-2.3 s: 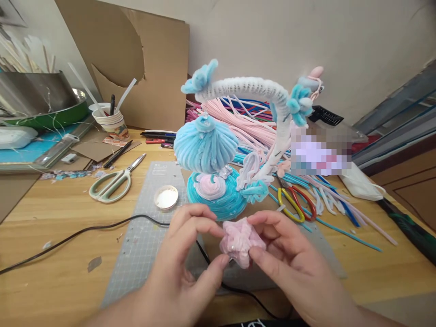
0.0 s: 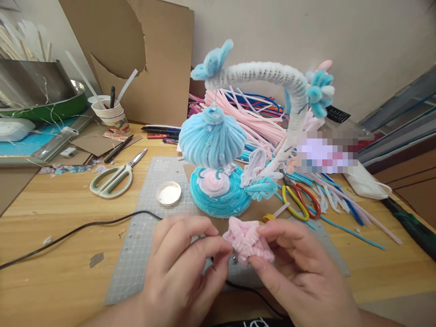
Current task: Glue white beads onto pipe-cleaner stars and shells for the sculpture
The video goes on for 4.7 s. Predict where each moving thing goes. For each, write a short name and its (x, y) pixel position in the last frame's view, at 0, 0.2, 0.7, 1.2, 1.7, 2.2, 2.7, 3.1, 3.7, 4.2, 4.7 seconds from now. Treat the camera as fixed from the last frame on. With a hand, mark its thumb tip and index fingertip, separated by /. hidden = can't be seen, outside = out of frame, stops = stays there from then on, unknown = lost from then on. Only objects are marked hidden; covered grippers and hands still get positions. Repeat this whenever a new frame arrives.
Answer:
yellow hot glue gun: (270, 218) (270, 218) (270, 218) (270, 218) (270, 218) (270, 218) (269, 238) stops
pink pipe-cleaner star: (247, 240) (246, 241) (244, 242) (244, 241) (227, 219) (227, 205) stops
left hand: (216, 243)/(229, 250) (216, 246)/(228, 246) (220, 245)/(233, 247) (218, 246)/(232, 239) (225, 217)/(221, 212) (215, 202)/(214, 200) (146, 189)/(135, 199) (159, 188)/(159, 195) (171, 187)/(171, 186) (173, 202)/(173, 182) (170, 196)/(172, 201)
right hand: (253, 253)/(259, 236) (252, 252)/(257, 234) (250, 246)/(255, 225) (252, 242)/(254, 223) (246, 229)/(243, 205) (297, 247)/(285, 239) (279, 250)/(273, 237) (276, 250)/(270, 236) stops

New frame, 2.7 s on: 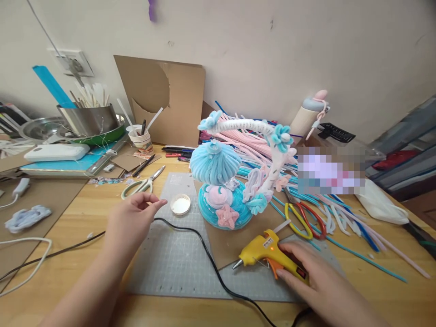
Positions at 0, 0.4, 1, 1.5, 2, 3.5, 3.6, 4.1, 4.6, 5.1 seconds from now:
yellow hot glue gun: (266, 249) (264, 248) (265, 248) (265, 248) (265, 247) hidden (312, 261) (282, 268) (276, 266) (275, 266)
left hand: (165, 198)/(157, 206) (175, 198)/(174, 204) (183, 198)/(184, 197) (184, 211)/(185, 194) (182, 205)/(184, 210) (225, 251)/(224, 251) (224, 258)/(221, 257) (220, 255)/(215, 254) stops

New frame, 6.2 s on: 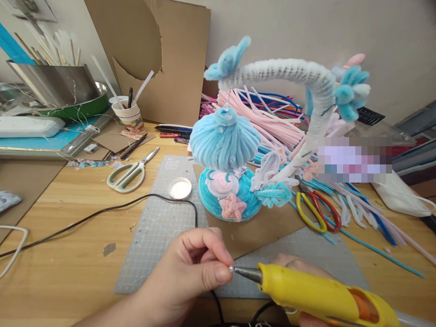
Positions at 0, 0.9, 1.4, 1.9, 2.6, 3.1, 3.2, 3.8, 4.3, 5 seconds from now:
yellow hot glue gun: (319, 296) (322, 298) (334, 261) (302, 261) (308, 251) stops
pink pipe-cleaner star: (233, 207) (233, 207) (233, 207) (233, 207) (233, 206) (247, 253) (245, 252) (246, 246) stops
small white bead: (231, 269) (229, 266) (214, 237) (218, 217) (221, 237) (226, 261) (224, 262) (229, 255) stops
left hand: (232, 270)/(227, 267) (231, 266)/(224, 263) (214, 236)/(209, 235) (217, 218)/(216, 218) (219, 215)/(221, 216) (216, 257)/(223, 264) (217, 259)/(224, 266) (219, 252)/(226, 256) (221, 252)/(228, 255) (222, 251)/(229, 253)
right hand: outside/(277, 299) outside/(269, 293) (330, 276)/(306, 287) (305, 260)/(322, 284) (240, 217)/(229, 192) (251, 251)/(257, 248) (255, 251)/(263, 252) (258, 251)/(269, 252) (257, 252)/(270, 253) (256, 255)/(269, 256)

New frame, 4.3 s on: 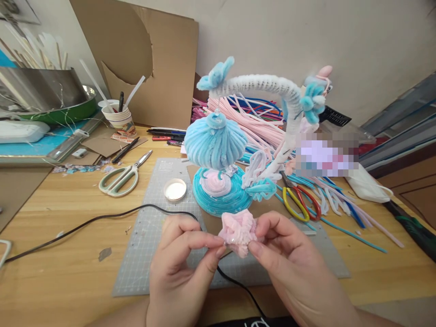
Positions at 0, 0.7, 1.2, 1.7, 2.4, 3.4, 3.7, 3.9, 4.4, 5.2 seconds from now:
pink pipe-cleaner star: (239, 232) (239, 233) (239, 232) (239, 232) (240, 233) (240, 233) (235, 238) (235, 238) (236, 240) (230, 210)
left hand: (217, 243)/(223, 244) (218, 242)/(225, 242) (217, 241)/(221, 243) (217, 241)/(222, 243) (216, 242)/(223, 244) (216, 243)/(223, 244) (214, 247)/(223, 247) (216, 248)/(225, 248) (216, 248)/(228, 248) (223, 211)/(223, 212)
right hand: (249, 238)/(259, 238) (248, 241)/(258, 240) (246, 241)/(259, 241) (247, 243)/(259, 243) (246, 240)/(260, 242) (247, 240)/(259, 239) (247, 231)/(249, 227) (249, 231)/(249, 229) (249, 232)/(251, 228) (259, 226)/(245, 202)

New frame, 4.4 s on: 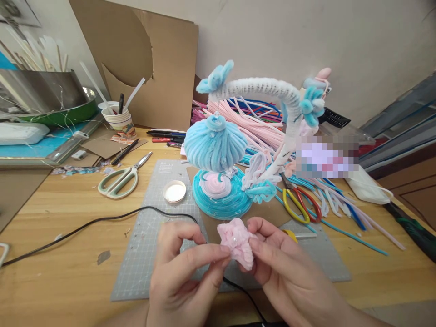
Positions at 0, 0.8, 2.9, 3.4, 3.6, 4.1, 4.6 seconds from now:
yellow hot glue gun: (290, 235) (290, 235) hidden hidden hidden (308, 253) (305, 253)
pink pipe-cleaner star: (236, 243) (229, 212) (225, 207) stops
left hand: (216, 251)/(228, 251) (223, 213)/(223, 214) (174, 203)/(174, 196) (173, 201)/(175, 195) unknown
right hand: (249, 235)/(251, 231) (259, 228)/(245, 204) unknown

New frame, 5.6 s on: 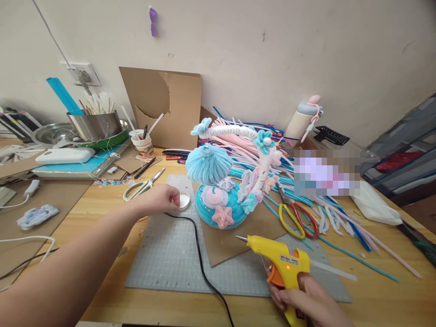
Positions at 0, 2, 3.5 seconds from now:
left hand: (178, 209)/(176, 209) (183, 200)/(183, 200) (213, 245)/(212, 247)

